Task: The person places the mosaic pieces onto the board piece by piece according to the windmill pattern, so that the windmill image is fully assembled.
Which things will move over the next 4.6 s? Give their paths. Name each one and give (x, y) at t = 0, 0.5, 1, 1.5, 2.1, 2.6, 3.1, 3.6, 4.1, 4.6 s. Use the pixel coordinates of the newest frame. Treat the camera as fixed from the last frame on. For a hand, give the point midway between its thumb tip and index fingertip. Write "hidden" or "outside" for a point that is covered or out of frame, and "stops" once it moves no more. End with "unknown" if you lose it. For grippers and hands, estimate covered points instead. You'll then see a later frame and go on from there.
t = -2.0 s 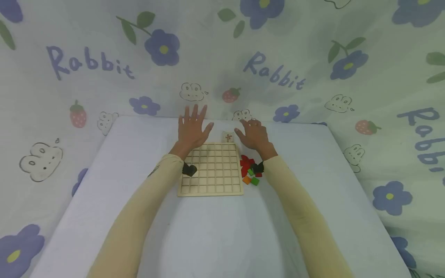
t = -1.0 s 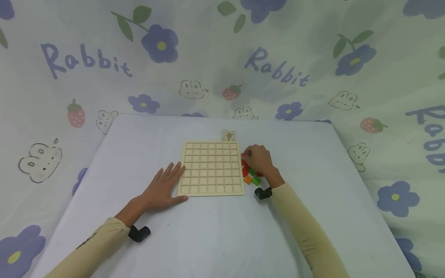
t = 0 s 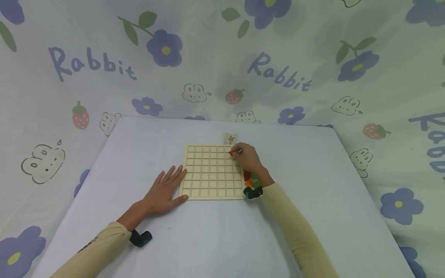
red quarter-circle tile: (232, 153) (220, 155) (213, 156) stops
red quarter-circle tile: (247, 175) (247, 175) (247, 175) (247, 175) (247, 175) (247, 175) (247, 175) (246, 172) (247, 164) (241, 159)
right hand: (228, 153) (216, 154) (209, 154) (210, 156) (232, 158) (244, 168) (245, 171) (242, 173) (242, 167) (236, 159)

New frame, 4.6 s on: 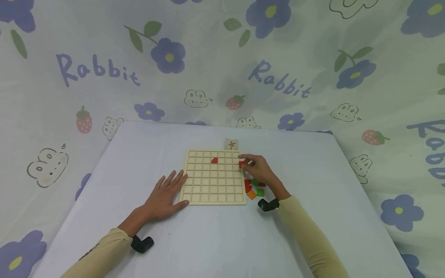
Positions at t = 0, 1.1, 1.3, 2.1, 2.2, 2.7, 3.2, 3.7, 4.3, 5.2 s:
red quarter-circle tile: (242, 164) (217, 165) stops
right hand: (236, 164) (215, 166) (212, 166) (210, 166) (210, 167) (210, 169) (211, 169) (225, 167) (241, 167) (238, 161)

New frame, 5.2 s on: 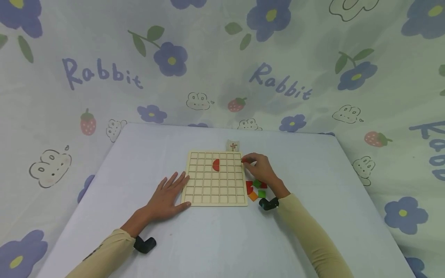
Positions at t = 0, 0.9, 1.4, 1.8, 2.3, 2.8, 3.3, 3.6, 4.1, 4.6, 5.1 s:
red quarter-circle tile: (244, 161) (230, 164) (224, 166) stops
right hand: (239, 163) (226, 166) (221, 167) (218, 171) (218, 170) (218, 167) (219, 168) (223, 168) (224, 170) (238, 175) (252, 178)

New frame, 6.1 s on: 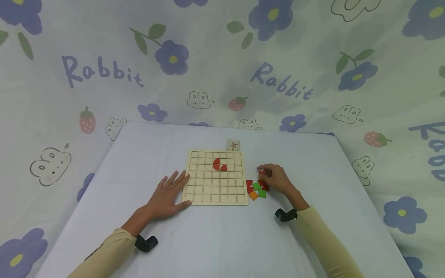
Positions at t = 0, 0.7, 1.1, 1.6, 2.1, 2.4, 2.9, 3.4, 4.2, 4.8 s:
red quarter-circle tile: (261, 171) (256, 159) (246, 162) (233, 166) stops
red quarter-circle tile: (250, 183) (250, 183) (250, 183) (250, 183) (250, 183) (250, 183) (250, 183) (250, 183) (251, 180) (251, 171)
right hand: (255, 174) (251, 160) (240, 163) (229, 166) (223, 172) (227, 169) (232, 170) (244, 182) (245, 183) (245, 172)

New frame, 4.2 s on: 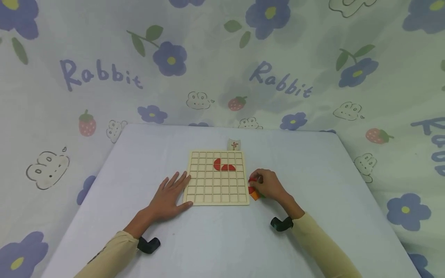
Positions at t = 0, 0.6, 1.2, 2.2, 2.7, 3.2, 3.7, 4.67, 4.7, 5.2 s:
red quarter-circle tile: (252, 179) (251, 170) (239, 173) (224, 175) stops
red quarter-circle tile: (263, 183) (263, 183) (263, 183) (263, 183) (264, 182) (265, 182) (266, 181) (254, 179) (252, 179) (231, 181)
right hand: (246, 183) (246, 172) (234, 172) (217, 181) (231, 182) (251, 180) (258, 184) (251, 181) (249, 181) (228, 182)

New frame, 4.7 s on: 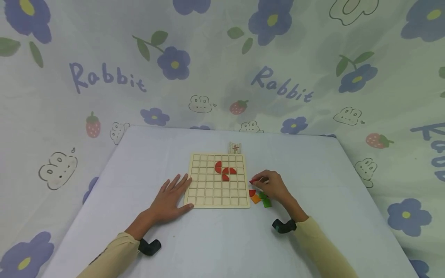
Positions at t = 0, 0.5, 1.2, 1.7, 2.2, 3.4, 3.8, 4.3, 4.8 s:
red quarter-circle tile: (252, 181) (232, 184) (226, 185) stops
red quarter-circle tile: (252, 193) (252, 193) (252, 193) (252, 193) (252, 193) (246, 179) (236, 170) (221, 173) (217, 178)
right hand: (250, 183) (229, 184) (221, 186) (230, 183) (248, 191) (240, 181) (230, 171) (218, 174) (212, 178)

